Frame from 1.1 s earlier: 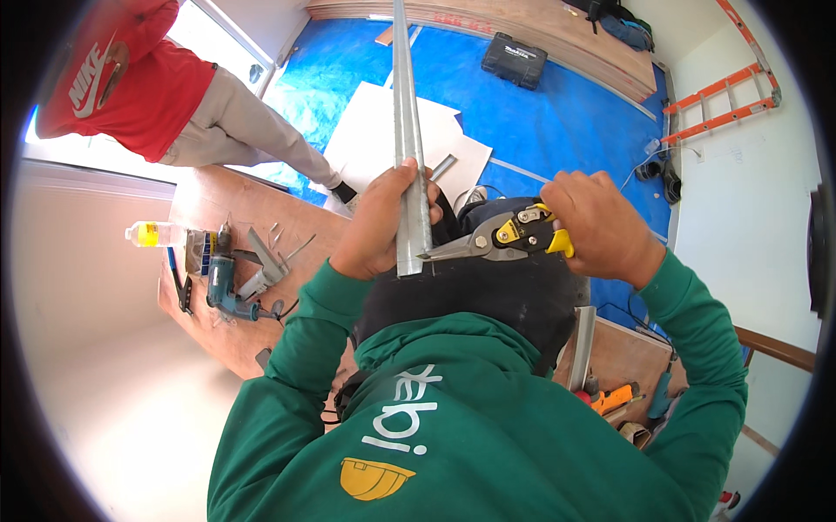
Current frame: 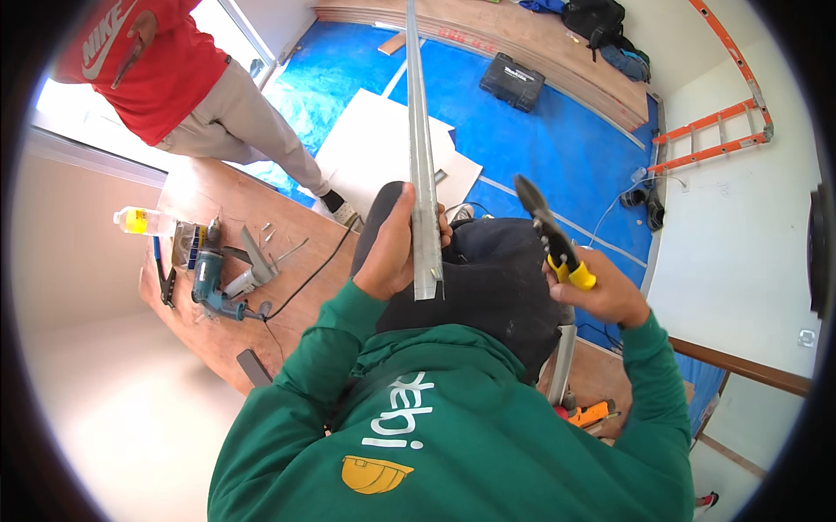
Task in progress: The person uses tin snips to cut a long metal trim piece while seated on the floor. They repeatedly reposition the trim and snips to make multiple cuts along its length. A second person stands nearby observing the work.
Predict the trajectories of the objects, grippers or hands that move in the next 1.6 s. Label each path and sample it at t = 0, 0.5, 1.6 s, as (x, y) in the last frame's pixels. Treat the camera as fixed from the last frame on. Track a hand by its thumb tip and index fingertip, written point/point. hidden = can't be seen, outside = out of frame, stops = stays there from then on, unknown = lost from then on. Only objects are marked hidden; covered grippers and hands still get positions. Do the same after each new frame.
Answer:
long silver metal trim: (421, 150) (434, 160) (450, 139)
yellow and black tin snips: (553, 236) (519, 293) (547, 343)
left hand: (405, 180)/(443, 205) (420, 193)/(457, 205) (426, 182)/(453, 193)
right hand: (551, 296)/(546, 273) (534, 317)/(536, 289) (522, 369)/(551, 360)

